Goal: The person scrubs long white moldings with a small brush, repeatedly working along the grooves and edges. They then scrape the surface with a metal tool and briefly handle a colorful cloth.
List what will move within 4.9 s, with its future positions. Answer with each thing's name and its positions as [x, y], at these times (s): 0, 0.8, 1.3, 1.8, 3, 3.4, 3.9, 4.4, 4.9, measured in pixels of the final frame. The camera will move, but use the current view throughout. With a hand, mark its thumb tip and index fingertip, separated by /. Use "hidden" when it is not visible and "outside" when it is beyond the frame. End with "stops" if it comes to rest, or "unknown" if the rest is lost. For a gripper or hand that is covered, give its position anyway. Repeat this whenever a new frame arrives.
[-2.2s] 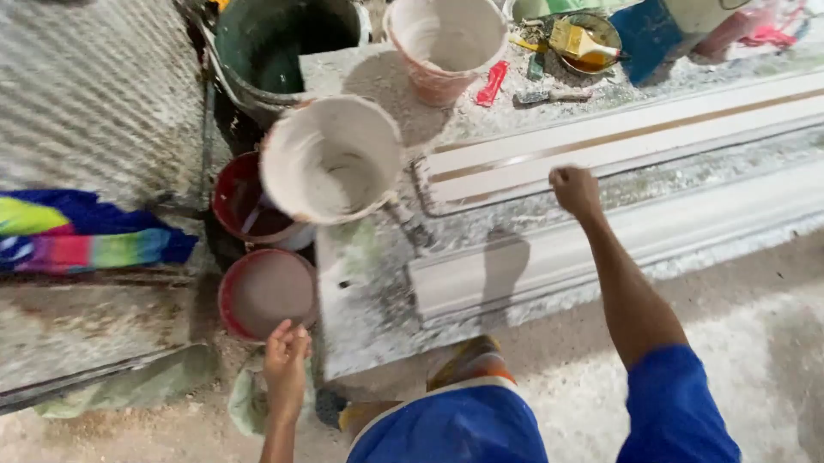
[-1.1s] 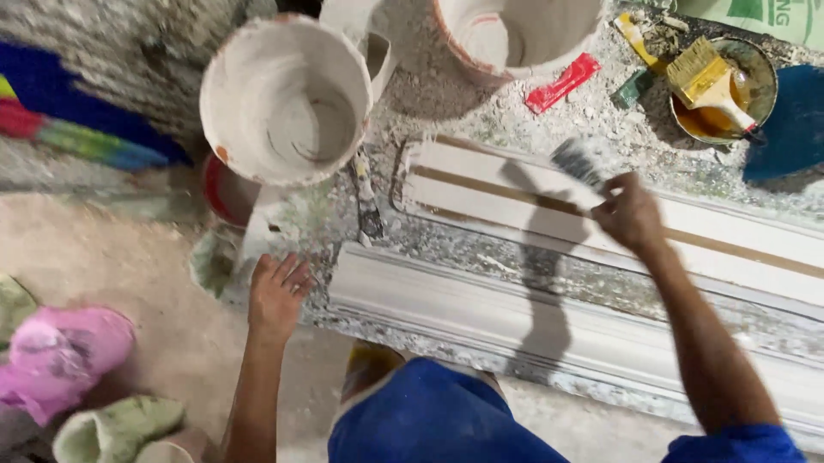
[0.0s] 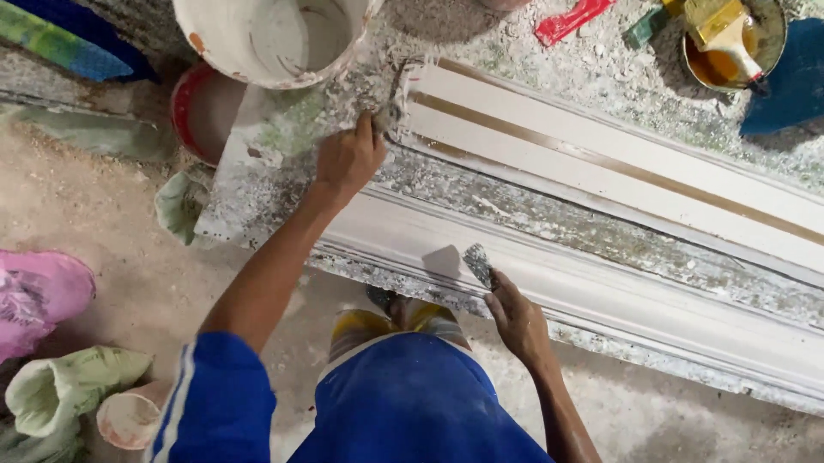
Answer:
metal scraper with red and white handle: [488, 277] [332, 185] [381, 183] [406, 149] outside outside outside outside outside
putty knife with yellow and black handle: [379, 122] [258, 206] [264, 195] [260, 193] hidden hidden hidden hidden hidden
left hand: [376, 139]/[368, 120] [266, 236]/[273, 221] [266, 241]/[258, 216] [303, 388]/[290, 378] unknown
right hand: [483, 296]/[492, 270] [352, 188]/[350, 181] [409, 188]/[407, 175] [423, 154]/[427, 149] outside outside outside outside outside

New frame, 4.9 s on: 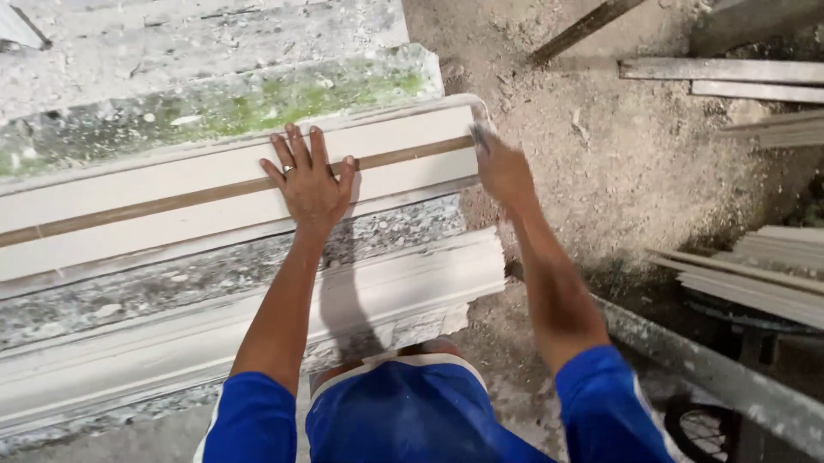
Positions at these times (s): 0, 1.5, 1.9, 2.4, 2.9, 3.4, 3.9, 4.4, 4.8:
metal scraper with red and white handle: [483, 141] [502, 205] [504, 126] [493, 88] [470, 98] [390, 109] [297, 126] [305, 128] [307, 124]
left hand: [350, 156]/[315, 128] [350, 148]/[318, 118] [277, 167]/[236, 149] [253, 192]/[165, 196] [256, 190]/[168, 192] [254, 186]/[165, 187] stops
right hand: [471, 150]/[474, 133] [507, 194]/[484, 205] [501, 130]/[498, 112] [487, 98]/[477, 82] [464, 103]/[458, 89] [381, 119]/[376, 104] [295, 131]/[297, 121] [303, 134]/[295, 121] [302, 136]/[302, 119]

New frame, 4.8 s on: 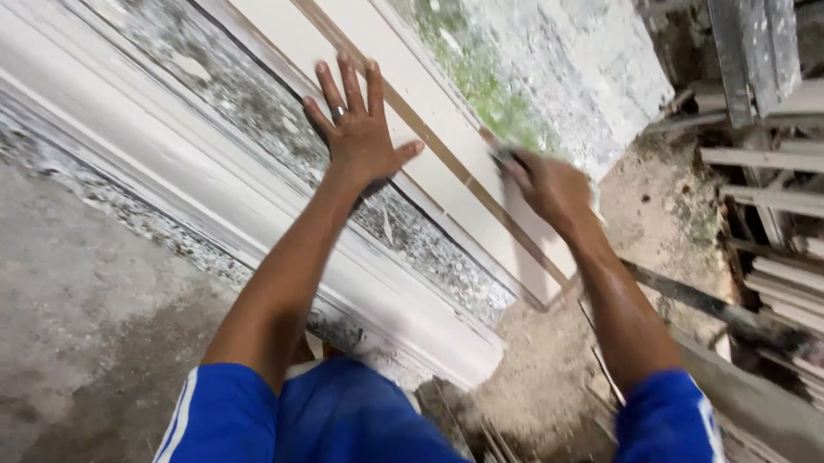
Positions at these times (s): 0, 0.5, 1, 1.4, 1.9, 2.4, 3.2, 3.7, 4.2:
metal scraper with red and white handle: [512, 159] [506, 154] [487, 151] [405, 44] outside outside outside outside outside
left hand: [422, 143]/[370, 62] [421, 146]/[375, 68] outside outside outside outside unknown
right hand: [505, 165]/[506, 149] [491, 157]/[500, 147] [478, 148]/[487, 142] [385, 39]/[398, 31] outside outside outside outside outside

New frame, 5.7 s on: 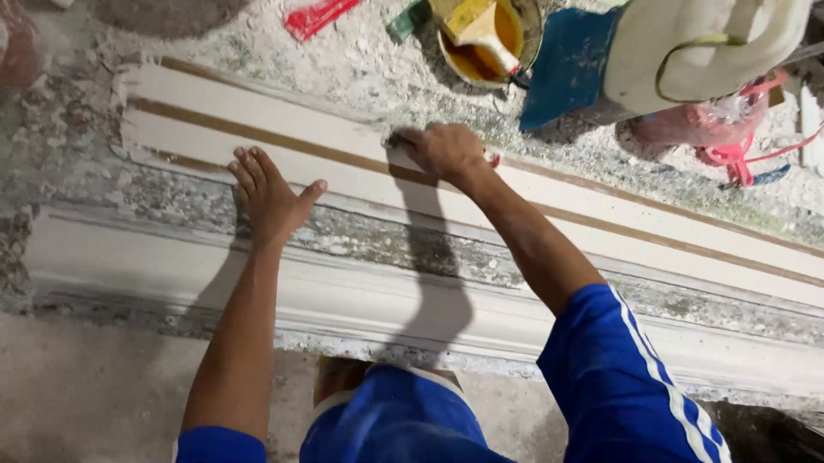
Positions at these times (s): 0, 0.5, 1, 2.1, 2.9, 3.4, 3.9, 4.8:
metal scraper with red and white handle: [408, 141] [364, 120] [323, 109] [166, 59] [175, 62] [159, 61] [213, 77] [668, 212]
left hand: [324, 183]/[255, 149] [325, 182]/[256, 149] [338, 187]/[266, 151] [282, 182]/[201, 134] [273, 178]/[195, 132] [278, 179]/[200, 133] [278, 182]/[204, 135] [166, 320]/[142, 315]
right hand: [414, 154]/[408, 140] [367, 133]/[362, 120] [316, 119]/[322, 106] [162, 71]/[174, 59] [168, 70]/[181, 59] [162, 71]/[170, 59] [190, 80]/[206, 71] [668, 212]/[665, 206]

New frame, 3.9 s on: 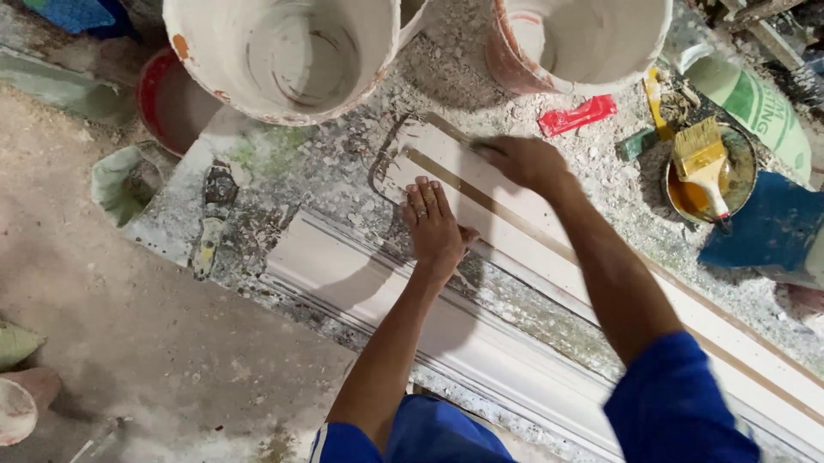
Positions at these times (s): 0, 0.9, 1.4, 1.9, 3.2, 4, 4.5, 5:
metal scraper with red and white handle: [487, 149] [800, 368] outside outside outside outside outside outside
left hand: [476, 238]/[435, 182] [346, 330]/[330, 320] unknown
right hand: [474, 149]/[475, 140] [803, 370]/[796, 361] outside outside outside outside outside outside

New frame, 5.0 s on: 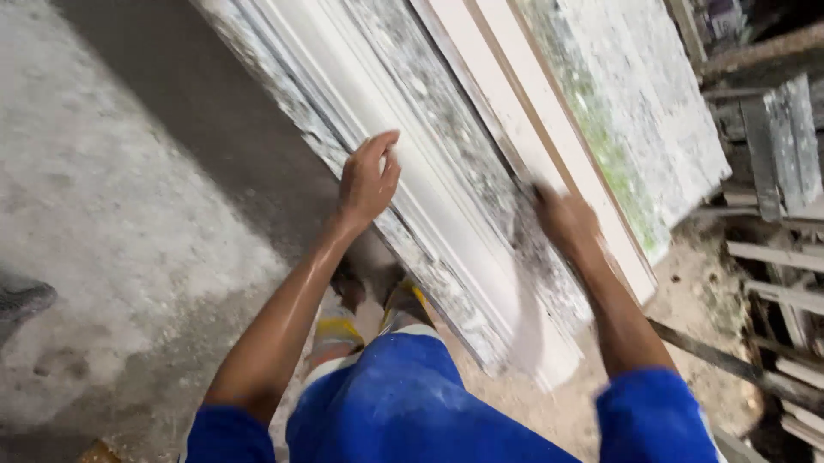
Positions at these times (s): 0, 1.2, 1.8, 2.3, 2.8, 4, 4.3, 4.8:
metal scraper with red and white handle: [541, 194] outside outside outside outside outside outside outside
left hand: [390, 153]/[397, 131] [94, 9]/outside outside outside outside outside outside outside
right hand: [530, 198]/[529, 187] outside outside outside outside outside outside outside

